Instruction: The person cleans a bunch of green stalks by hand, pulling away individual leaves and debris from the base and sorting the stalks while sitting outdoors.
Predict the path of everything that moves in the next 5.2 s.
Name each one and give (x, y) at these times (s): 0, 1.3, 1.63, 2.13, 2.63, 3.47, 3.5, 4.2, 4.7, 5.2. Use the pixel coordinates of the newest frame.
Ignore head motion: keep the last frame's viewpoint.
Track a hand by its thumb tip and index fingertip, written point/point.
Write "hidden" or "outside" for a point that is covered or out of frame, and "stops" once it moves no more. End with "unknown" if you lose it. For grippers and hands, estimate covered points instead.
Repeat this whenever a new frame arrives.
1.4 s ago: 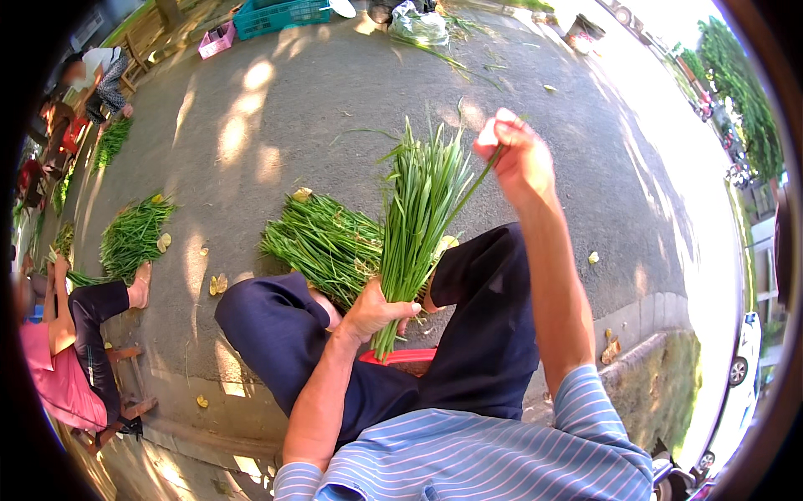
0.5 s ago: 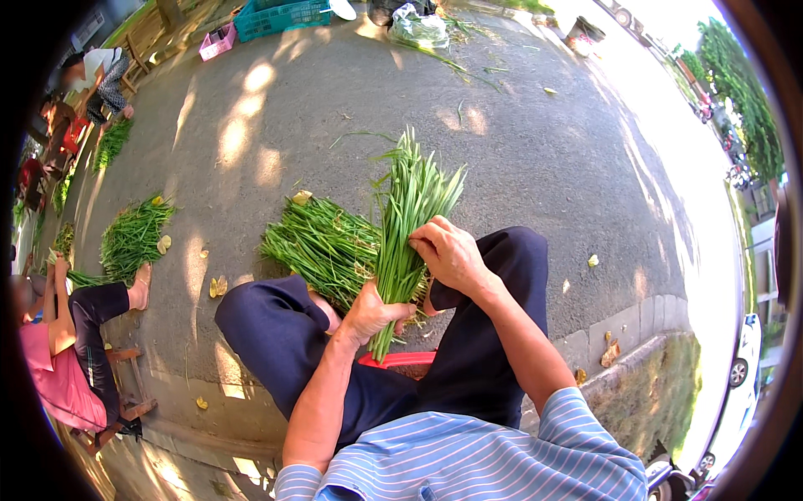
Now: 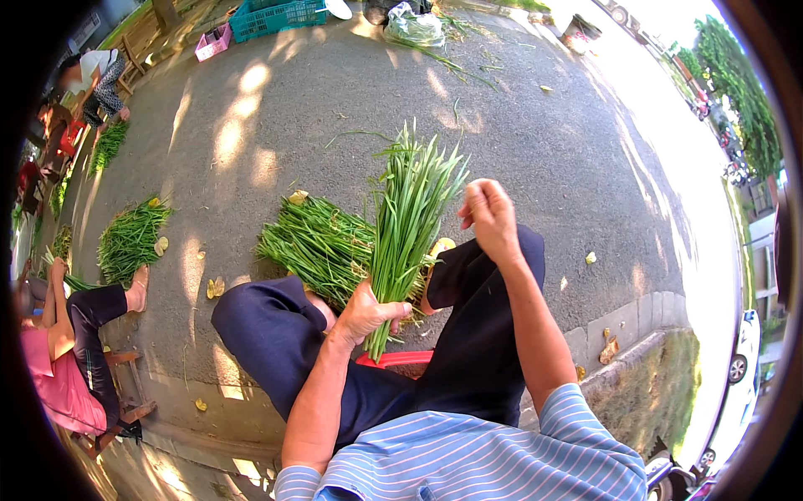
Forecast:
bunch of green chive stalks: (405, 235) (420, 204) (404, 215) (401, 217) (389, 220) (394, 217) (394, 217) (382, 226) (371, 234) (369, 241)
left hand: (410, 306)/(408, 289) (420, 309)/(413, 289) (412, 305)/(404, 263) (419, 308)/(419, 292) (409, 295)/(406, 281) (400, 296)/(397, 284) (400, 296)/(397, 284) (401, 293)/(395, 277) (398, 290)/(391, 275) (388, 286)/(389, 275)
right hand: (469, 188)/(464, 193) (398, 249)/(386, 222) (377, 272)/(370, 245) (375, 276)/(372, 254) (430, 218)/(414, 211) (411, 189)/(410, 200) (411, 189)/(411, 198) (451, 191)/(445, 191) (459, 199)/(457, 192) (474, 196)/(471, 201)

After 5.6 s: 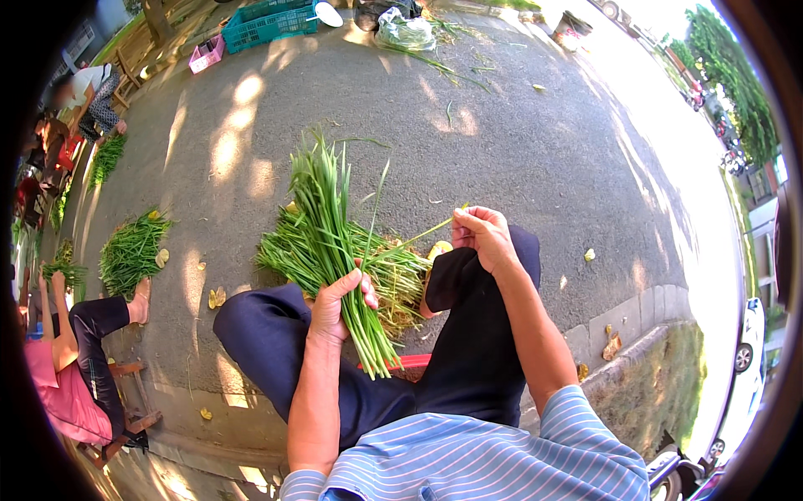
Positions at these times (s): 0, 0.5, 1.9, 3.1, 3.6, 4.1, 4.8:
bunch of green chive stalks: (336, 248) (316, 247) (311, 244) (325, 242) (333, 242) (314, 244) (320, 243)
left hand: (355, 273)/(358, 263) (340, 272)/(343, 263) (334, 269)/(335, 259) (349, 275)/(349, 267) (357, 277)/(355, 271) (337, 269)/(339, 262) (345, 273)/(345, 267)
right hand: (457, 210)/(459, 219) (449, 219)/(451, 228) (429, 220)/(427, 232) (433, 225)/(430, 221) (441, 223)/(435, 218) (425, 270)/(418, 265) (425, 226)/(422, 240)

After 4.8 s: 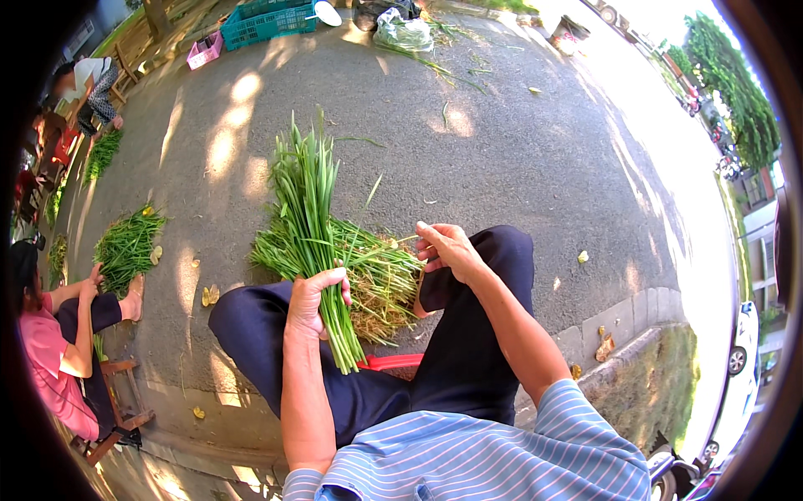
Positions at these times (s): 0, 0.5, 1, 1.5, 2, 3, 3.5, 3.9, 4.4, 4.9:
bunch of green chive stalks: (315, 240) (320, 240) (327, 241) (322, 240) (312, 234) (366, 232) (377, 220) (384, 219) (401, 227) (398, 224)
left hand: (340, 270)/(340, 265) (343, 273)/(343, 267) (353, 278)/(349, 271) (346, 274)/(344, 268) (341, 273)/(338, 264) (380, 289)/(374, 280) (373, 280)/(369, 269) (372, 282)/(366, 274) (378, 285)/(371, 277) (373, 283)/(365, 271)
right hand: (420, 225)/(416, 239) (412, 241)/(411, 240) (413, 247)/(409, 241) (428, 244)/(421, 239) (407, 266)/(404, 263) (428, 228)/(427, 237) (409, 241)/(412, 253) (422, 215)/(419, 226) (472, 157)/(476, 169) (488, 155)/(486, 159)

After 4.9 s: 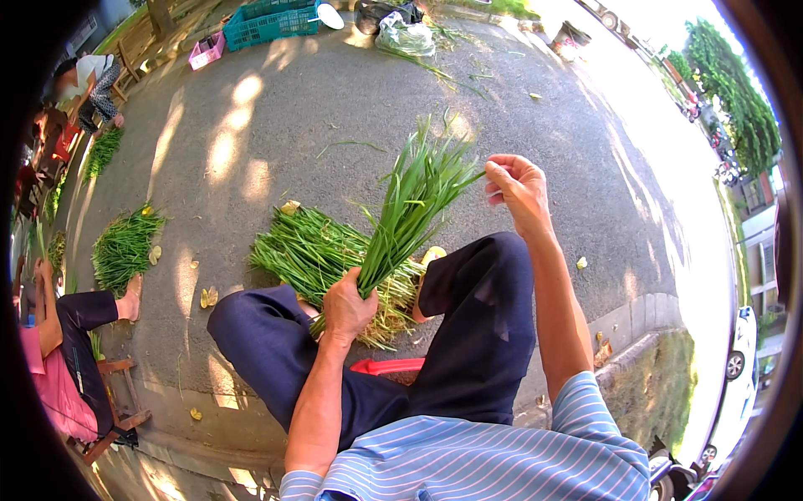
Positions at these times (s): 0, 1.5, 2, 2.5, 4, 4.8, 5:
bunch of green chive stalks: (399, 229) (404, 225) (372, 210) (376, 211) (390, 211) (400, 207) (392, 213)
left hand: (373, 288)/(365, 276) (368, 284)/(361, 272) (347, 272)/(340, 267) (344, 272)/(336, 266) (349, 276)/(341, 269) (339, 269)/(337, 251) (323, 256)/(321, 237)
right hand: (490, 162)/(488, 165) (510, 183)/(506, 187) (491, 214)/(491, 218) (509, 198)/(506, 206) (473, 210)/(469, 213) (540, 194)/(532, 187) (566, 199)/(558, 191)

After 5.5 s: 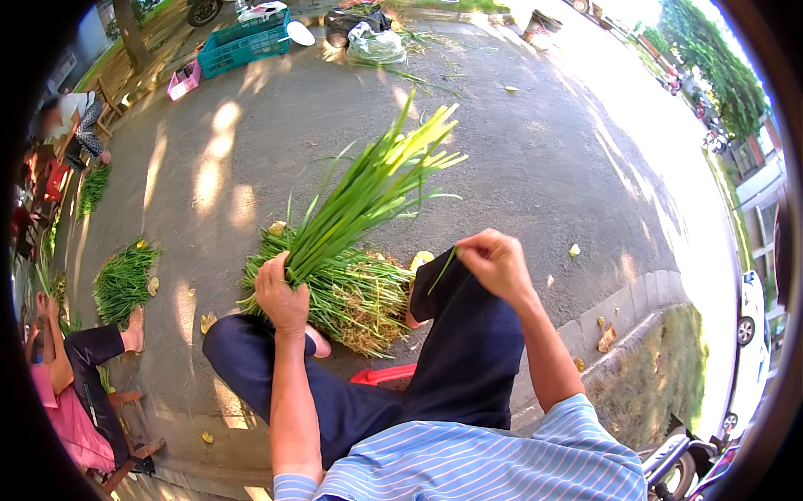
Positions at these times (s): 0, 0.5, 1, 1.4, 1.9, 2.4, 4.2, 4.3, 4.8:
bunch of green chive stalks: (345, 215) (362, 249) (379, 257) (311, 227) (317, 259) (325, 258) (335, 264) stops
left hand: (292, 275)/(284, 253) (313, 278)/(298, 255) (327, 277)/(312, 258) (349, 270)/(342, 262) (342, 262)/(350, 261) (338, 278)/(354, 256) (349, 277)/(362, 264) stops
right hand: (461, 250)/(460, 244) (417, 302)/(408, 294) (391, 320)/(397, 315) (372, 325)/(383, 283) (361, 317)/(361, 319) (372, 302)/(358, 314) (374, 321)/(370, 314) (374, 321)/(370, 314) (390, 312)/(393, 313)

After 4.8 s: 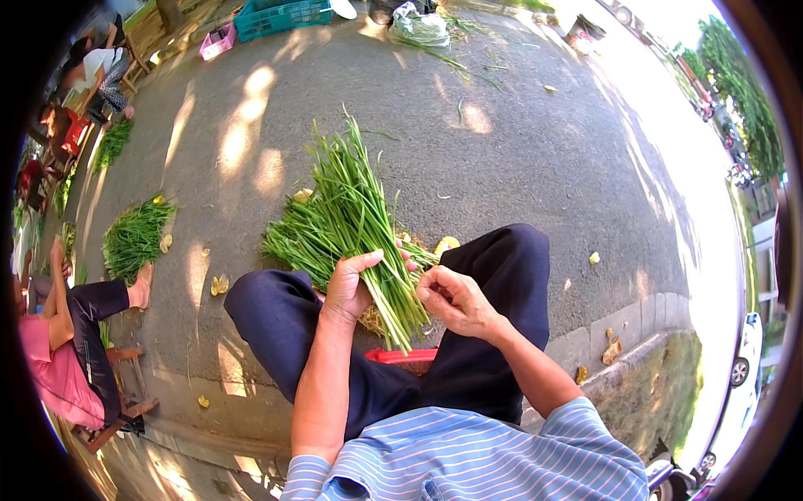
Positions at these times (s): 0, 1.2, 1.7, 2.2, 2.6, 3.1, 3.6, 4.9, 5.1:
bunch of green chive stalks: (368, 235) (361, 234) (363, 235) (363, 234) (361, 235) (345, 234) (340, 233) stops
left hand: (380, 253)/(396, 242) (377, 255)/(384, 238) (380, 255)/(389, 241) (380, 255)/(386, 239) (376, 253)/(388, 243) (355, 251)/(373, 234) (346, 253)/(366, 231) stops
right hand: (422, 293)/(424, 294) (393, 286)/(394, 280) (402, 291)/(400, 282) (395, 289)/(395, 285) (422, 291)/(421, 294) (428, 287)/(422, 279) (398, 303)/(404, 301) (399, 295)/(401, 290) (392, 294)/(396, 291)

